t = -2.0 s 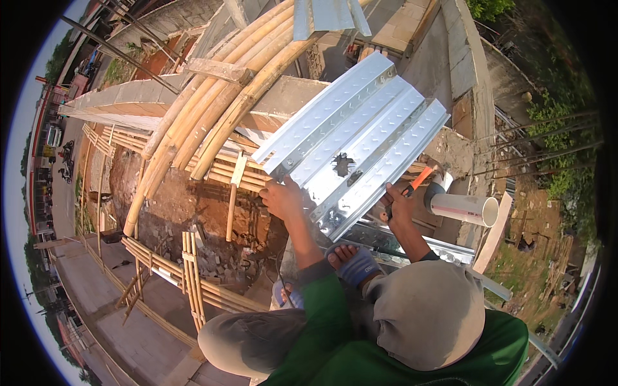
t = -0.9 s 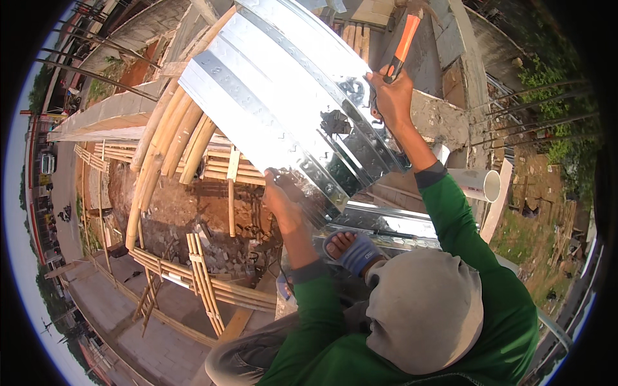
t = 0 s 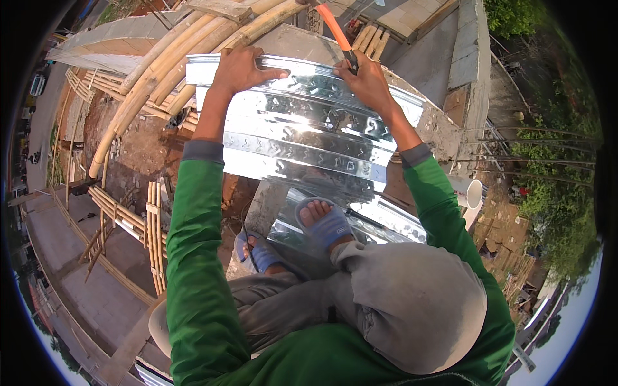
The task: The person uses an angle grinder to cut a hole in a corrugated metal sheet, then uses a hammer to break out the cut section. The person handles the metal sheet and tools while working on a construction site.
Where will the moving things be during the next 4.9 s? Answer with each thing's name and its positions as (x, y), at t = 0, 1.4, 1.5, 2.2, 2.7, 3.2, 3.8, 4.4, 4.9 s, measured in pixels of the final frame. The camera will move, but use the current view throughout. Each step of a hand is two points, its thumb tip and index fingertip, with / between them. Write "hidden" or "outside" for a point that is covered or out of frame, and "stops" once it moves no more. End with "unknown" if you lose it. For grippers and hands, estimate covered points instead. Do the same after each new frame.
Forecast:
orange-handled claw hammer: (333, 26) (399, 143) (390, 145) (378, 145) (383, 144) (382, 136) (385, 137) (398, 140) (407, 134)
left hand: (285, 73)/(258, 56) (309, 69)/(278, 72) (309, 68)/(279, 69) (306, 81)/(277, 71) (326, 136)/(303, 121) (328, 143)/(307, 128) (331, 146)/(311, 130) (331, 144)/(312, 130) (333, 143)/(317, 129)
right hand: (336, 71)/(349, 68) (403, 171)/(398, 184) (397, 172)/(395, 186) (387, 167)/(389, 175) (395, 163)/(401, 177) (392, 159)/(403, 167) (399, 157)/(411, 169) (408, 162)/(411, 174) (415, 160)/(416, 180)

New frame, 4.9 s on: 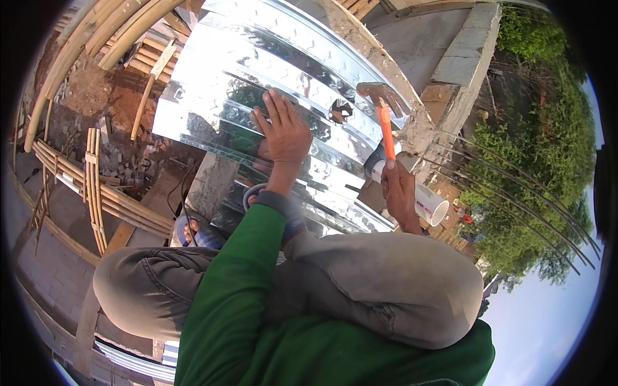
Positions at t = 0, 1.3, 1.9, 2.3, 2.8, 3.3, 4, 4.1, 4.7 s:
corrugated metal sheet with a hole: (278, 92) (299, 100) (302, 100) (306, 94) (303, 95) (305, 99) (300, 100) (299, 101) hidden
orange-handled claw hammer: (387, 130) (333, 139) (354, 144) (361, 144) (346, 140) (385, 155) (344, 143) (384, 153) (382, 149)
left hand: (297, 117)/(282, 97) (300, 111)/(282, 92) (306, 110)/(287, 91) (318, 110)/(292, 91) (315, 115)/(292, 93) (305, 125)/(299, 78) (301, 125)/(280, 73) (301, 125)/(279, 74) unknown
right hand: (389, 162)/(382, 179) (332, 159)/(318, 178) (349, 170)/(333, 184) (358, 168)/(345, 180) (345, 164)/(339, 179) (368, 173)/(345, 181) (340, 160)/(323, 177) (365, 172)/(342, 182) (361, 166)/(338, 179)

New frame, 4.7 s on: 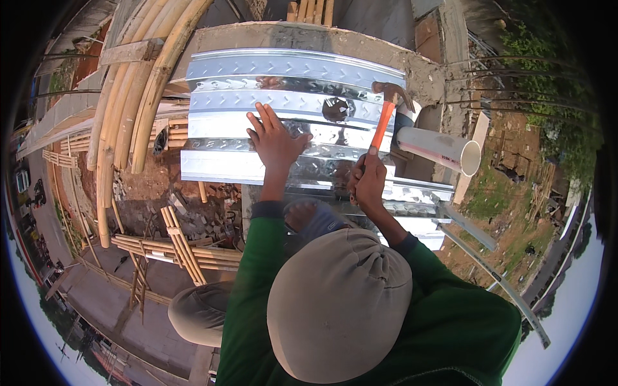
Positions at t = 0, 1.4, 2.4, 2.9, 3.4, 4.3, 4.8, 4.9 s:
orange-handled claw hammer: (384, 121) (376, 98) (374, 116) (376, 122) (361, 130) (339, 164) (352, 167) (352, 162)
right hand: (371, 148)/(358, 169) (383, 134)/(384, 149) (385, 146)/(396, 157) (389, 149)/(403, 157) (378, 153)/(390, 155) (353, 187)/(367, 182) (360, 193)/(371, 194) (360, 190)/(372, 193)

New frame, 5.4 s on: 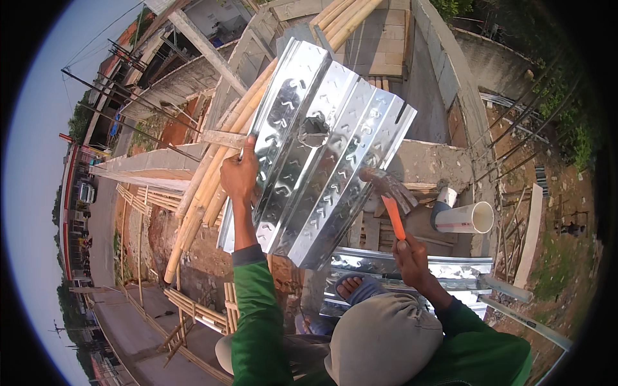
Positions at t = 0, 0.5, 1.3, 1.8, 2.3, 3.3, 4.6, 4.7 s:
corrugated metal sheet with a hole: (314, 154) (258, 135) (263, 145) (266, 164) (283, 150) (265, 142) (260, 138) (260, 138)
orange-handled claw hammer: (392, 210) (315, 167) (279, 174) (374, 145) (332, 70) (305, 185) (335, 175) (396, 184)
left hand: (252, 136)/(252, 167) (222, 216)/(253, 206) (227, 222)/(257, 217) (235, 230)/(260, 212) (255, 223)/(273, 213) (184, 182)/(195, 173) (178, 178)/(190, 172) (177, 181)/(190, 172)
right hand: (394, 244)/(393, 247) (325, 216)/(324, 235) (300, 215)/(312, 225) (345, 198)/(352, 195) (314, 135)/(319, 111) (282, 208)/(287, 200) (338, 201)/(325, 215) (363, 198)/(337, 209)

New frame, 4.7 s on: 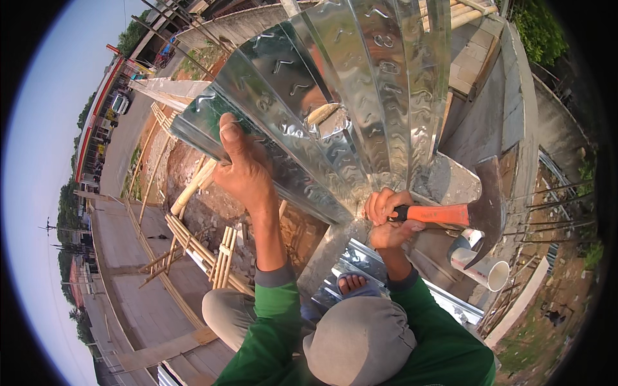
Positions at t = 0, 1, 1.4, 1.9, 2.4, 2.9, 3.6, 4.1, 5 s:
corrugated metal sheet with a hole: (333, 111) (327, 116) (314, 120) (314, 121) (313, 127) (316, 132) (329, 120) (338, 120) (349, 121)
orange-handled claw hammer: (446, 214) (361, 168) (376, 147) (386, 156) (370, 169) (374, 177) (367, 176) (369, 172) (349, 169)
left hand: (223, 127)/(240, 120) (245, 119)/(248, 115) (250, 126)/(252, 120) (255, 125)/(249, 119) (252, 131)/(252, 124) (260, 134)/(255, 126) (252, 143)/(253, 135) (233, 148)/(238, 135) (227, 163)/(241, 139)
right hand: (411, 215)/(379, 212) (365, 196)/(378, 203) (380, 173)/(402, 178) (396, 175)/(421, 173) (380, 190)/(407, 184) (384, 195)/(409, 189) (370, 215)/(355, 230) (370, 204)/(358, 227) (360, 204)/(352, 224)

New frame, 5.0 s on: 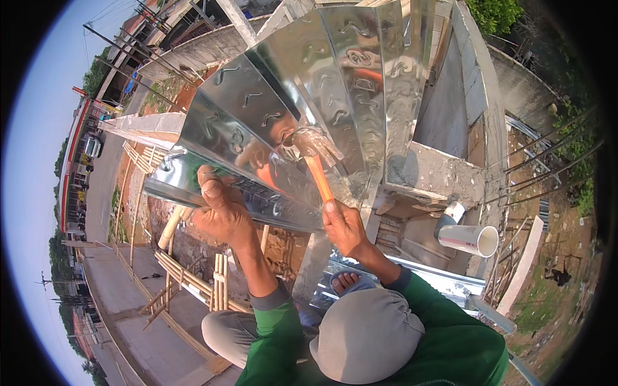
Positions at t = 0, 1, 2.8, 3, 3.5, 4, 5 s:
corrugated metal sheet with a hole: (304, 125) (192, 128) (268, 104) (411, 114) (424, 163) (418, 210) (425, 221)
orange-handled claw hammer: (317, 172) (350, 219) hidden (284, 117) stops
left hand: (199, 184)/(210, 161) (178, 142)/(171, 143) (282, 172)/(258, 172) (435, 208)/(416, 199) (285, 167)/(280, 182) (300, 168)/(309, 180) (316, 161)/(322, 176)
right hand: (332, 202)/(330, 223) (353, 243)/(362, 235) (298, 260)/(313, 202) (338, 239)/(356, 206) (404, 242)/(404, 234) (414, 266)/(411, 262) (414, 279)/(408, 274)

